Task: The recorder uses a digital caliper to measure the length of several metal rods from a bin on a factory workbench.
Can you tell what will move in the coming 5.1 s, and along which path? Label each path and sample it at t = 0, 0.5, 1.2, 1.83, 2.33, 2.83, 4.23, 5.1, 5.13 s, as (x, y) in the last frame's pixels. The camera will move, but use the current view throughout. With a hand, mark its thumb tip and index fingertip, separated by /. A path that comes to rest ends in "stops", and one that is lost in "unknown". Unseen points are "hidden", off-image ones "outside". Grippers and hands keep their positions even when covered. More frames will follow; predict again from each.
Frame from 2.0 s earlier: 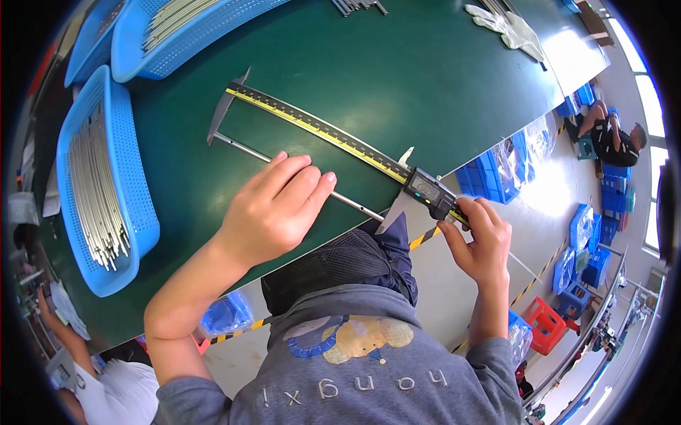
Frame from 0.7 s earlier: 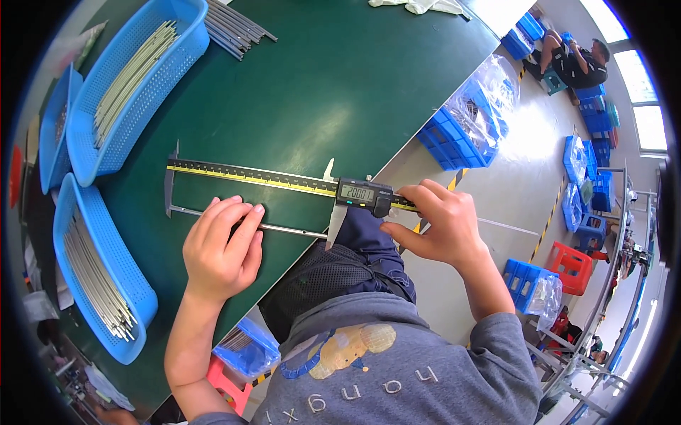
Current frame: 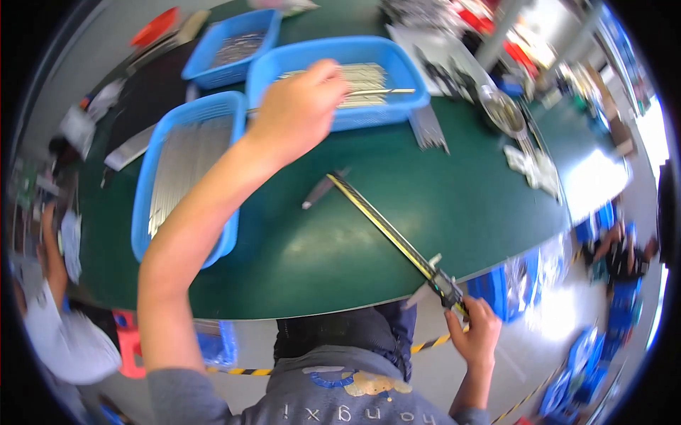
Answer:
digital caliper: (402, 244) (420, 237) (415, 242) (412, 244) (412, 244) (412, 244) (392, 252) stops
thin metal rod: hidden hidden (191, 154) (365, 259) (366, 259) (366, 259) (354, 256) stops
left hand: (340, 104)/(346, 99) (258, 103)/(253, 103) (199, 140)/(194, 138) (383, 293)/(396, 287) (389, 289)/(393, 285) (388, 291)/(393, 286) (364, 278)/(377, 272) (358, 273)/(366, 267) (359, 273)/(366, 268)
right hand: (449, 314)/(463, 305) (463, 306)/(474, 295) (459, 311)/(472, 300) (457, 314)/(472, 302) (457, 316)/(471, 304) (456, 315)/(472, 304) (437, 321)/(455, 313) (435, 318)/(451, 305) (436, 318)/(452, 305)

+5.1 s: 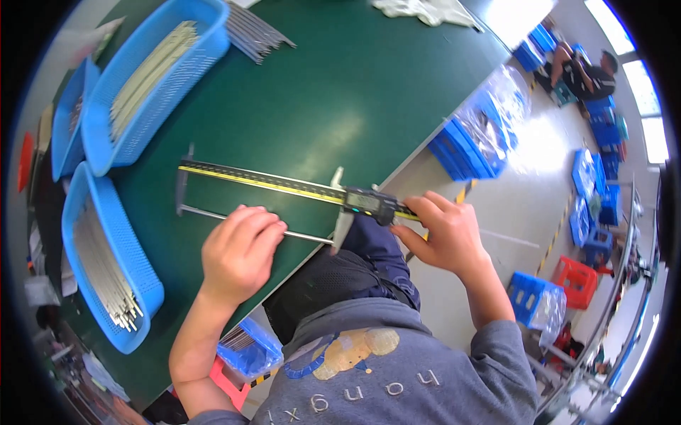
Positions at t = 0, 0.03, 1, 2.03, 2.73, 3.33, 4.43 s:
digital caliper: (301, 188) (303, 187) (326, 145) (340, 138) (328, 154) (325, 157) (304, 179)
thin metal rod: hidden hidden hidden hidden (283, 217) (273, 211) (261, 223)
left hand: (278, 236)/(279, 226) (279, 236)/(279, 227) (89, 187)/(90, 186) (187, 155)/(171, 158) (317, 241)/(316, 231) (303, 231)/(304, 223) (274, 235)/(280, 223)
right hand: (398, 230)/(409, 206) (399, 230)/(410, 206) (425, 195)/(430, 179) (419, 182)/(422, 163) (424, 205)/(433, 186) (423, 208)/(431, 189) (400, 227)/(419, 208)

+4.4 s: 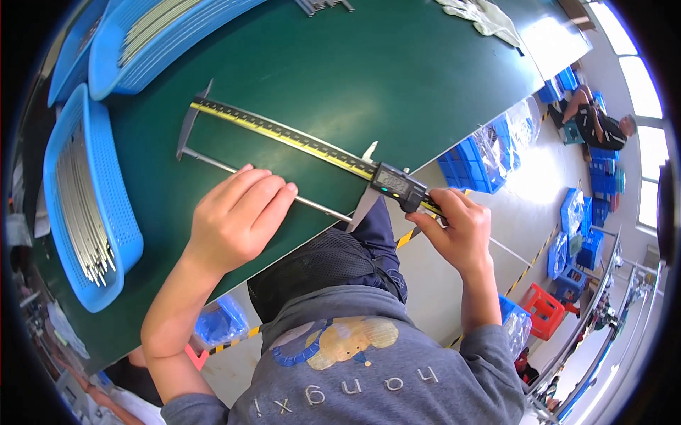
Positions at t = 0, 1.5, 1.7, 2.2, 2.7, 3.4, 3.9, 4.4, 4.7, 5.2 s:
digital caliper: (317, 147) (318, 150) (326, 143) (351, 111) (351, 99) (366, 120) (346, 129) (346, 130) (342, 134) (328, 141)
thin metal rod: (266, 185) (269, 191) (235, 151) hidden hidden hidden hidden hidden hidden hidden
thin metal rod: hidden hidden hidden hidden hidden (150, 126) (280, 180) (281, 177) (281, 173) (268, 181)
left hand: (277, 201)/(289, 188) (280, 202)/(282, 193) (238, 151)/(241, 134) (220, 5)/outside (88, 169)/(88, 173) (211, 122)/(198, 95) (325, 206)/(318, 194) (326, 204)/(317, 191) (319, 200)/(325, 183) (298, 203)/(303, 192)
right hand: (409, 215)/(430, 200) (410, 214)/(425, 193) (414, 207)/(426, 188) (431, 178)/(438, 163) (433, 166)/(441, 152) (437, 185)/(449, 165) (434, 197)/(445, 175) (433, 198)/(444, 175) (430, 204)/(442, 181) (425, 212)/(435, 187)

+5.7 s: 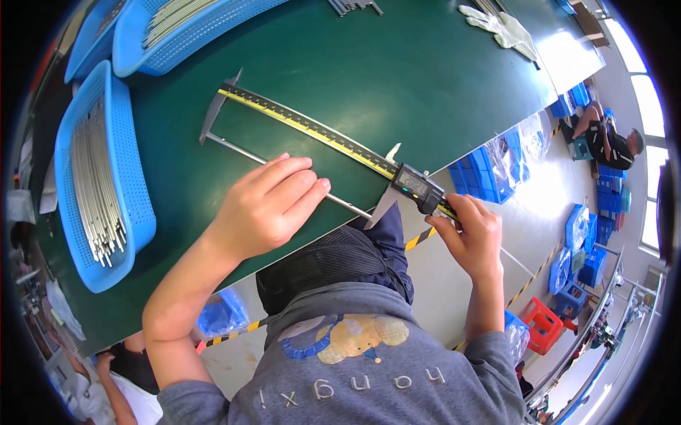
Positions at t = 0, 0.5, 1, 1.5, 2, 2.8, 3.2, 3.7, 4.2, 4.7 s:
digital caliper: (340, 142) (335, 151) (343, 147) (371, 130) (367, 121) (360, 133) (360, 135) (349, 138) (337, 145) (333, 153)
thin metal rod: hidden hidden hidden hidden hidden (310, 190) (300, 179) (293, 170) (286, 177) (281, 179)
left hand: (312, 195)/(322, 184) (296, 197)/(314, 179) (296, 186)/(301, 174) outside (91, 151)/(89, 151) (351, 234)/(363, 224) (344, 221)/(354, 210) (334, 209)/(351, 195) (328, 209)/(335, 195) (312, 204)/(330, 186)
right hand: (427, 219)/(446, 203) (416, 224)/(437, 205) (426, 220)/(441, 200) (445, 200)/(451, 184) (447, 192)/(454, 175) (442, 206)/(456, 189) (442, 209)/(456, 192) (438, 219)/(450, 198) (429, 222)/(446, 207) (418, 221)/(437, 209)

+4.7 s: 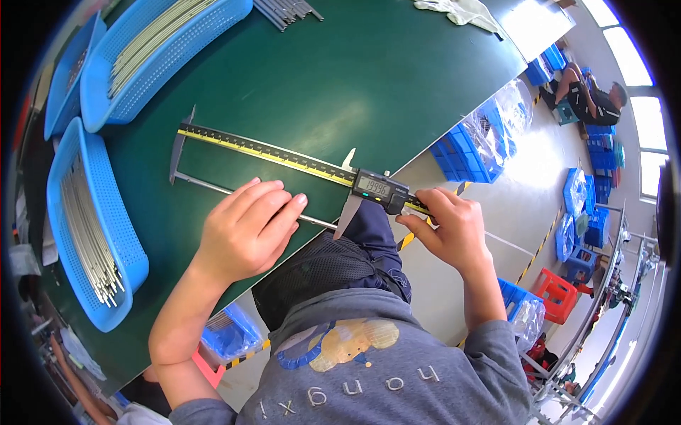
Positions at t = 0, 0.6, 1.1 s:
digital caliper: (304, 165) (307, 169) (317, 155)
thin metal rod: (254, 200) (256, 203) (237, 161)
left hand: (289, 219)/(302, 200) (280, 220)/(295, 199) (245, 164)/(250, 147)

